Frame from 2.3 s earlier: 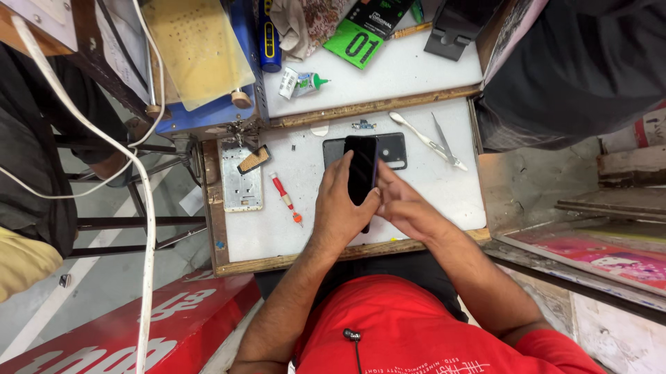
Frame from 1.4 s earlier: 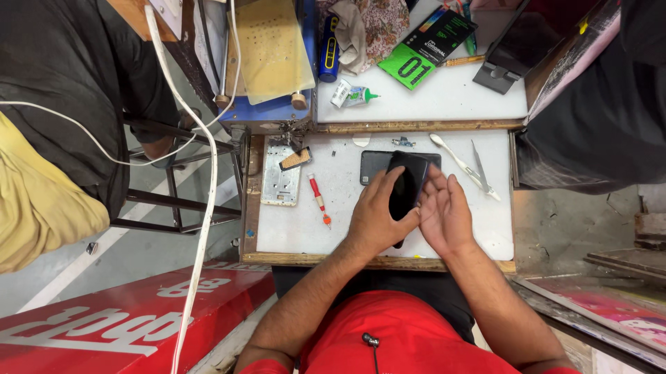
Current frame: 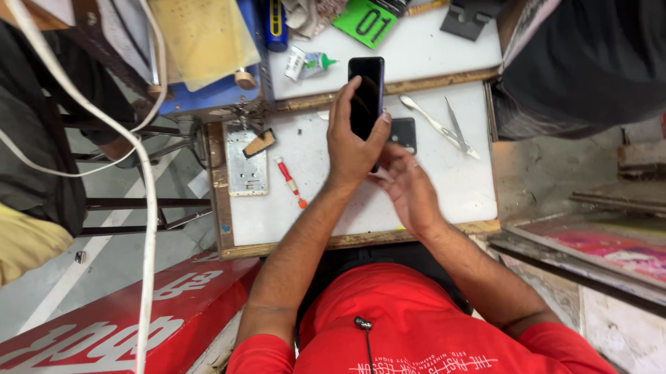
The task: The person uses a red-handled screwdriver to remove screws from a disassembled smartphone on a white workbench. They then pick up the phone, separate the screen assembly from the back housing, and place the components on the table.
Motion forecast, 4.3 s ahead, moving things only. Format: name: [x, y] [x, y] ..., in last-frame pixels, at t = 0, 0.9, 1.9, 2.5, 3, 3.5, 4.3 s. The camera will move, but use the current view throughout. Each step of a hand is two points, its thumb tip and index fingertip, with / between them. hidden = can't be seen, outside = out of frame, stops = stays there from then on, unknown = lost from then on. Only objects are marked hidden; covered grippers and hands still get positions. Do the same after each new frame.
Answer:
black smartphone (screen assembly): [365, 98] [355, 152] [359, 152] [355, 151] [366, 158] [375, 164] [372, 160]
left hand: [383, 118]/[355, 82] [324, 152]/[376, 125] [363, 163]/[335, 110] [372, 165]/[329, 117] [382, 171]/[340, 122] [385, 174]/[350, 123] [396, 177]/[349, 122]
right hand: [408, 158]/[387, 143] [399, 166]/[396, 151] [380, 203]/[372, 180] [386, 204]/[381, 184] [391, 184]/[390, 164] [395, 167]/[394, 141] [394, 166]/[394, 137]

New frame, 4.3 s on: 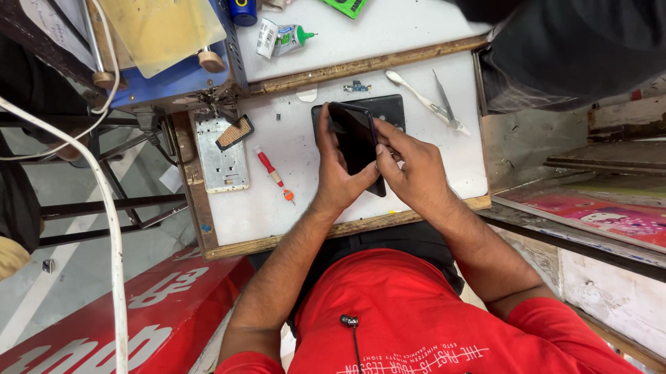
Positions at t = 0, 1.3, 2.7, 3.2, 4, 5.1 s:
black smartphone (screen assembly): [356, 143] [353, 145] [377, 160] [376, 158] [367, 156] [384, 160]
red-handled screwdriver: [274, 175] [274, 175] [261, 164] [196, 186] [194, 198] [194, 198]
left hand: [382, 160]/[327, 104] [377, 167]/[325, 105] [282, 183]/[263, 164] [208, 204]/[187, 189] [383, 172]/[337, 124] [381, 174]/[375, 136]
right hand: [379, 148]/[377, 117] [375, 152]/[371, 117] [418, 137]/[404, 129] [418, 139]/[402, 130] [401, 156]/[388, 142] [402, 159]/[397, 145]

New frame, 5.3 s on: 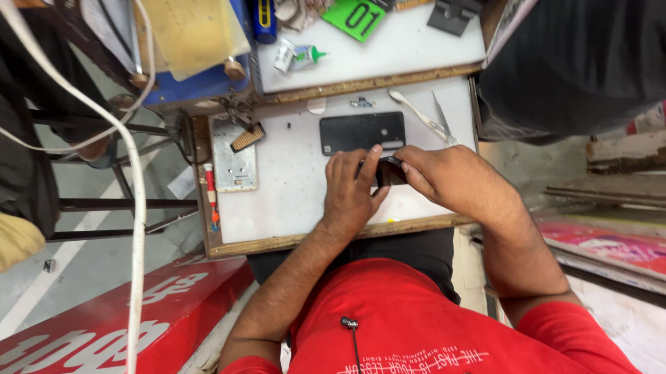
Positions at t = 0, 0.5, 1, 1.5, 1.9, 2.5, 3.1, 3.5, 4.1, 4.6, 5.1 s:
black smartphone (screen assembly): [387, 169] [397, 161] [392, 171] [380, 173] [378, 172] [381, 169] [400, 163] [369, 151] [357, 144] stops
left hand: [389, 188]/[379, 149] [375, 183]/[370, 167] [369, 163]/[371, 152] [361, 147]/[363, 146] [359, 143]/[363, 148] [357, 140]/[356, 142] [352, 133]/[349, 125] [394, 189]/[345, 129] [375, 169]/[337, 129] stops
right hand: [409, 171]/[404, 158] [430, 142]/[413, 133] [394, 140]/[391, 116] [383, 147]/[389, 119] [381, 147]/[389, 122] [383, 145]/[395, 118] [406, 135]/[415, 112] [406, 146]/[402, 111] [387, 190]/[379, 165] [379, 198]/[373, 161] [380, 204]/[378, 165]

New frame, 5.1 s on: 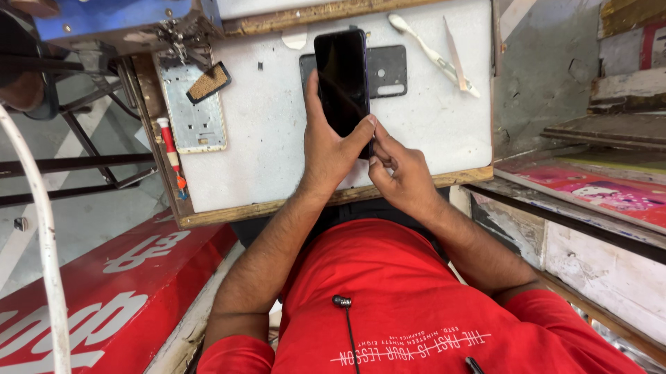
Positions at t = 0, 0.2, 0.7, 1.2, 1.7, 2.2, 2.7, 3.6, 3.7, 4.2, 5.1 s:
black smartphone (screen assembly): [343, 88] [343, 87] [344, 87] [338, 85] [339, 93] [340, 92] [342, 91] [402, 106] [401, 108] [421, 104] [429, 124]
left hand: [370, 120]/[317, 72] [370, 120]/[317, 74] [369, 120]/[316, 76] [365, 117]/[313, 75] [367, 118]/[312, 77] [367, 118]/[313, 81] [370, 116]/[314, 74] [383, 163]/[366, 106] [386, 163]/[367, 105] [381, 167]/[370, 107] [363, 153]/[372, 125]
right hand: [377, 161]/[374, 116] [377, 160]/[375, 115] [369, 162]/[375, 113] [368, 159]/[374, 114] [373, 158]/[372, 118] [371, 159]/[372, 117] [373, 154]/[369, 114] [448, 63]/[411, 48] [453, 63]/[416, 48] [509, 67]/[469, 37] [521, 122]/[477, 88]

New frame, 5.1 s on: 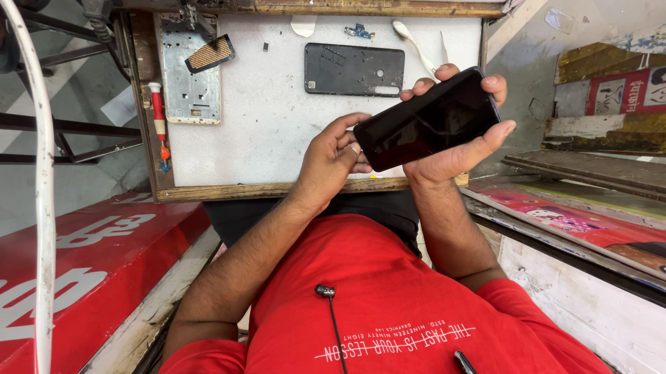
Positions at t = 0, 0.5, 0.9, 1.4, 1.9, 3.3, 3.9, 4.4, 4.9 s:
black smartphone (screen assembly): [427, 119] [426, 120] [420, 109] [399, 99] [380, 92] [366, 94] [337, 92] [301, 97] [317, 106]
phone back housing with silver plate: hidden hidden hidden hidden [382, 97] [398, 103] [415, 97] [403, 80] [387, 81]
white phone battery with yellow edges: hidden hidden hidden hidden hidden [362, 112] [336, 109] [302, 114] [317, 123]
left hand: [356, 144]/[367, 118] [350, 140]/[369, 131] [350, 143]/[367, 138] [394, 159]/[382, 93] [379, 136]/[376, 89] [361, 134]/[352, 94] [333, 131]/[331, 92] [300, 138]/[304, 100] [314, 146]/[317, 112]
right hand: [516, 123]/[479, 87] [516, 112]/[474, 87] [499, 80]/[460, 57] [457, 62]/[419, 33] [416, 46]/[394, 28] [419, 49]/[406, 41] [464, 61]/[445, 34] [441, 71]/[465, 52] [438, 85]/[447, 61]

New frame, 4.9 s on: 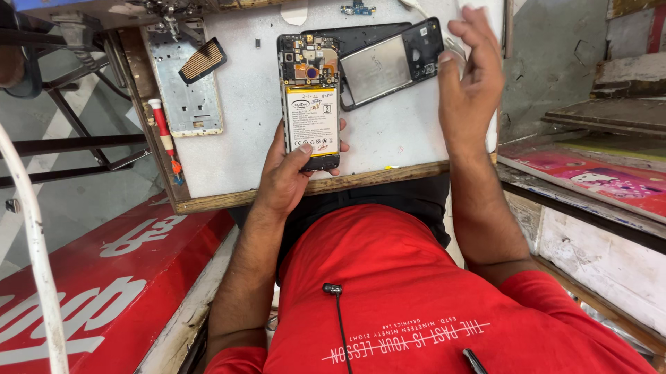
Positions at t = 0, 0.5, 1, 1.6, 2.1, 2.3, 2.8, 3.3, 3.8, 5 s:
black smartphone (screen assembly): [310, 102] [363, 106] [370, 92] [366, 103] [331, 122] [353, 104] [438, 104] [438, 108] [439, 104] [363, 124]
phone back housing with silver plate: [392, 64] [392, 64] [392, 64] [392, 64] [392, 64] [392, 64] [392, 64] [385, 63] [364, 48] [367, 46]
white phone battery with yellow edges: [312, 119] [351, 123] [357, 121] [364, 119] [337, 129] [326, 134] [352, 84] [366, 73] [348, 51] [341, 51]
left hand: [310, 146]/[312, 107] [339, 130]/[331, 101] [374, 116]/[376, 100] [361, 115]/[357, 92] [369, 151]/[323, 99] [349, 142]/[316, 98] [364, 106]/[343, 57] [369, 105]/[368, 62] [361, 103]/[357, 56] [359, 117]/[367, 109]
right hand: [442, 59]/[449, 31] [397, 89]/[373, 95] [393, 92]/[368, 93] [397, 88]/[370, 92] [348, 150]/[339, 100] [359, 129]/[356, 84] [490, 97]/[470, 86] [489, 95]/[468, 88] [488, 92]/[465, 82] [392, 135]/[395, 119]

